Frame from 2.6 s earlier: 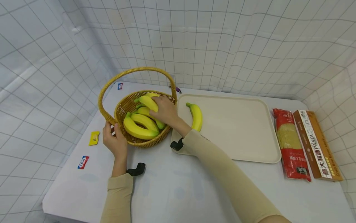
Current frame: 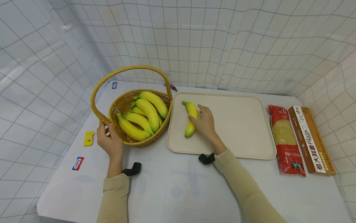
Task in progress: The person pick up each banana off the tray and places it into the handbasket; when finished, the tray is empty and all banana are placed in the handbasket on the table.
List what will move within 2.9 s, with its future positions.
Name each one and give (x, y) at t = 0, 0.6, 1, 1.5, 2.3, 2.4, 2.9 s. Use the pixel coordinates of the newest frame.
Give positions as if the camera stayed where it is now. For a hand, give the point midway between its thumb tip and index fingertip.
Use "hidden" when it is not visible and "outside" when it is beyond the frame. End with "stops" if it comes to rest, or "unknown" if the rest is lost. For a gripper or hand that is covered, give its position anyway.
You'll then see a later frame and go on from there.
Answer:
yellow banana: (192, 116) (193, 117) (195, 116) (199, 109) (142, 104) (139, 106) (136, 114)
right hand: (188, 110) (186, 113) (190, 113) (193, 107) (138, 105) (135, 106) (131, 112)

